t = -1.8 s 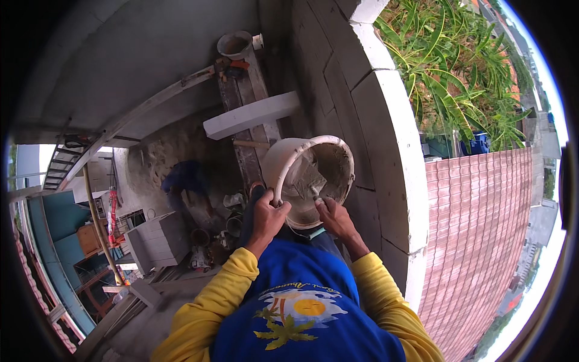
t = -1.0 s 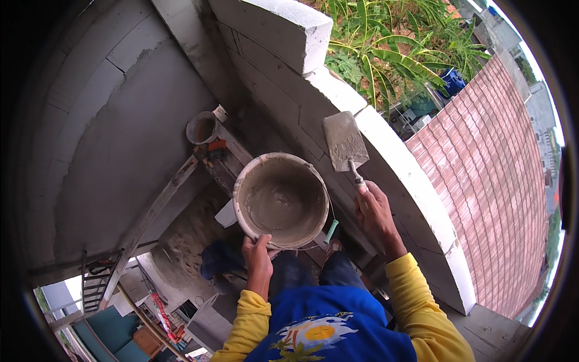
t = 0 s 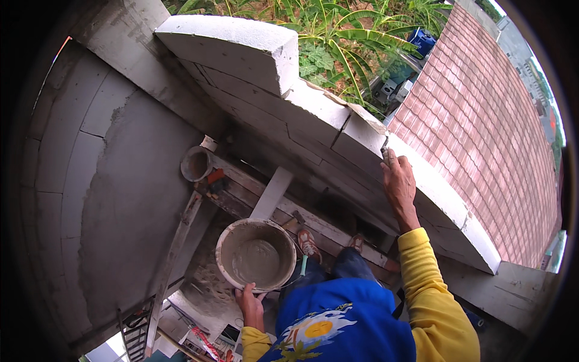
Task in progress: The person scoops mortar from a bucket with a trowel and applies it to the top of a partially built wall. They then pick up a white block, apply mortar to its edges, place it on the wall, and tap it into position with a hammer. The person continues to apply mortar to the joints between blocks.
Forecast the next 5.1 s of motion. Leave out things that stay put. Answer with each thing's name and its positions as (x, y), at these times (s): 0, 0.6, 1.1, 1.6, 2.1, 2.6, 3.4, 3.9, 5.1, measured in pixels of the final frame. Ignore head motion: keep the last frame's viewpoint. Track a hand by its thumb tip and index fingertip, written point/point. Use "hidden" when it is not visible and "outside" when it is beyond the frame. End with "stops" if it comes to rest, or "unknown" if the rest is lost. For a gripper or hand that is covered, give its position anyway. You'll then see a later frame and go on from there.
mortar bucket with green handle grip: (256, 255) (276, 239) (302, 225) (328, 223) (328, 214) (333, 208) (299, 235) (304, 235) (305, 236)
metal trowel with wooden handle: (373, 125) (393, 143) (436, 186) (338, 224) (347, 218) (410, 157) (437, 187) (449, 196) (376, 209)
left hand: (253, 284)/(241, 276) (268, 270)/(260, 262) (289, 257)/(282, 247) (315, 257)/(310, 252) (311, 244)/(306, 235) (315, 239)/(308, 228) (285, 262)/(276, 252) (289, 262)/(281, 252) (291, 262)/(284, 254)
right hand: (383, 166)/(389, 150) (400, 188)/(404, 169) (432, 218)/(442, 205) (342, 243)/(349, 240) (368, 246)/(371, 245) (416, 197)/(423, 185) (439, 218)/(446, 205) (450, 229)/(455, 216) (372, 244)/(375, 235)

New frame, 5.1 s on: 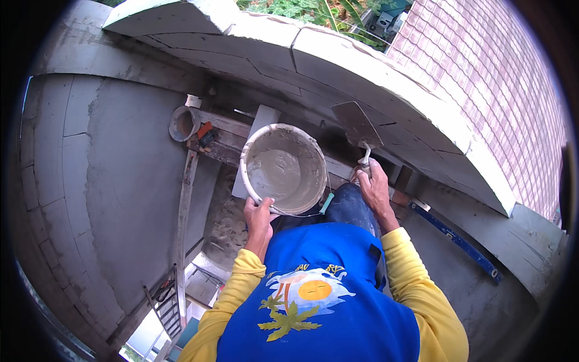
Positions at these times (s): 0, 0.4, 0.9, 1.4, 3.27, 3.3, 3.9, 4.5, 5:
mortar bucket with green handle grip: (284, 169) (300, 162) (312, 145) (295, 157) (271, 169) (270, 166) (264, 161) (249, 208) (253, 209)
metal trowel with wooden handle: (360, 131) (303, 158) (335, 142) (423, 140) (278, 164) (277, 164) (324, 75) (277, 68) (270, 42)
left hand: (272, 200)/(266, 192) (288, 197)/(283, 189) (292, 176)/(287, 168) (276, 186)/(270, 176) (267, 205)/(262, 200) (266, 204)/(260, 199) (258, 193)/(251, 187) (249, 236)/(240, 230) (255, 240)/(246, 234)
right hand: (360, 172)/(364, 162) (313, 175)/(323, 176) (345, 175)/(350, 178) (389, 145)/(399, 149) (293, 181)/(304, 180) (293, 180)/(304, 180) (314, 118)/(316, 110) (256, 91)/(271, 80) (246, 63)/(261, 53)

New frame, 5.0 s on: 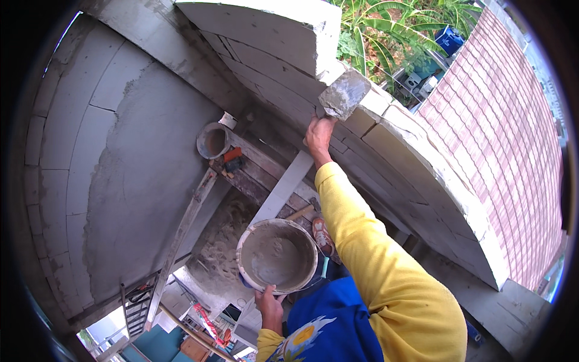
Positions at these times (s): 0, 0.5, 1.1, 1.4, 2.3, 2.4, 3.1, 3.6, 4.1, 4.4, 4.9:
mortar bucket with green handle grip: (277, 256) (279, 257) (281, 238) (291, 229) (284, 226) (281, 234) (281, 252) (281, 251) (283, 253) (282, 256) (284, 251)
metal trowel with wooden handle: (343, 98) (321, 138) (312, 209) (303, 223) (340, 128) (334, 95) (327, 71) (310, 94) (328, 57) (304, 91) (273, 157)
left hand: (274, 287)/(263, 278) (276, 288)/(264, 280) (277, 269)/(270, 262) (287, 263)/(280, 255) (276, 258)/(268, 252) (275, 265)/(265, 257) (275, 282)/(265, 273) (276, 281)/(267, 273) (278, 282)/(269, 276) (278, 284)/(269, 279) (282, 279)/(274, 273)
right hand: (314, 112)/(330, 106) (305, 169)/(309, 164) (322, 235)/(333, 231) (327, 238)/(333, 228) (333, 170)/(340, 158) (326, 133)/(338, 124) (331, 114)/(343, 99) (308, 140)/(323, 126) (323, 101)/(340, 86) (299, 139)/(316, 122) (294, 202)/(296, 176)

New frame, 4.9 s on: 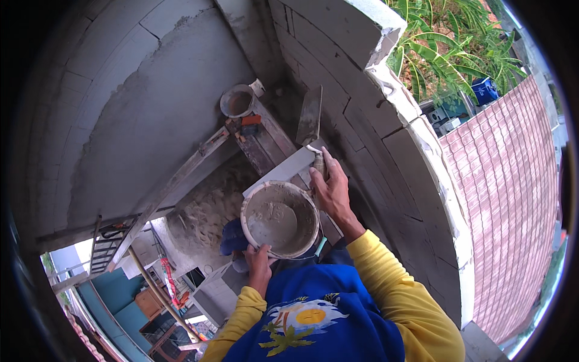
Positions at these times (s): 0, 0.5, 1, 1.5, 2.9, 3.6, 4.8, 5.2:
mortar bucket with green handle grip: (280, 219) (293, 206) (287, 203) (273, 219) (274, 221) (275, 222) (259, 197) (266, 139)
metal trowel with wooden handle: (309, 122) (289, 198) (349, 139) (367, 73) (392, 74) (394, 22) (354, 195) (338, 200)
left hand: (268, 246)/(262, 238) (283, 237)/(277, 235) (274, 231)/(266, 222) (261, 247)/(250, 234) (262, 249)/(253, 239) (263, 249)/(255, 239) (257, 221)/(248, 217) (265, 157)/(258, 156)
right hand: (314, 170)/(323, 147) (302, 216)/(307, 215) (346, 182)/(352, 171) (339, 112)/(360, 103) (369, 115)/(387, 107) (375, 9)/(363, 23) (353, 226)/(358, 221) (334, 224)/(338, 223)

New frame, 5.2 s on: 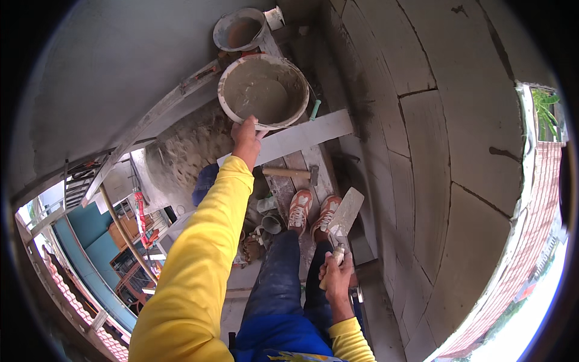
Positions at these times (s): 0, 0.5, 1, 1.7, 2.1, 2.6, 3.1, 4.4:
mortar bucket with green handle grip: (263, 91) (268, 102) (273, 101) stops
metal trowel with wooden handle: (345, 220) (332, 225) (340, 225) (350, 232) (347, 236) (353, 223) (333, 147) (276, 95)
white lightweight concrete block: (289, 140) (289, 140) (294, 140) (298, 161) (317, 178) (299, 192) (226, 184) (206, 152)
left hand: (256, 118)/(246, 114) (259, 123)/(251, 125) (335, 143)/(332, 114) (320, 174)/(330, 150) (345, 192)/(351, 160) (283, 220)/(247, 179) (225, 218)/(216, 204) (212, 178)/(200, 170)
right hand: (328, 254)/(334, 252) (320, 254)/(325, 253) (326, 252)/(331, 250) (335, 254)/(336, 255) (334, 257)/(336, 259) (345, 249)/(346, 252) (338, 188)/(350, 176) (294, 118)/(307, 113)

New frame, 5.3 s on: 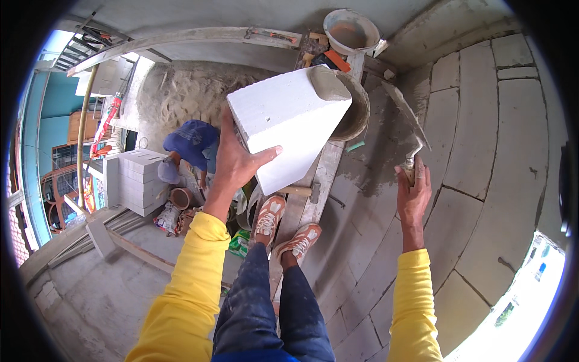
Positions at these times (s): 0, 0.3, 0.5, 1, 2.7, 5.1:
metal trowel with wooden handle: (410, 122) (391, 88) (388, 79) (374, 97) (363, 163) (378, 172)
white lightweight concrete block: (289, 122) (309, 112) (319, 112) (318, 118) (293, 115) (414, 343)
left hand: (279, 150)/(240, 103) (305, 147)/(256, 110) (318, 149)/(268, 112) (327, 147)/(276, 108) (294, 139)/(239, 112) (353, 324)/(376, 319)
right hand: (399, 169)/(413, 155) (404, 158)/(416, 136) (405, 142)/(417, 121) (395, 171)/(408, 145) (352, 211)/(368, 197) outside

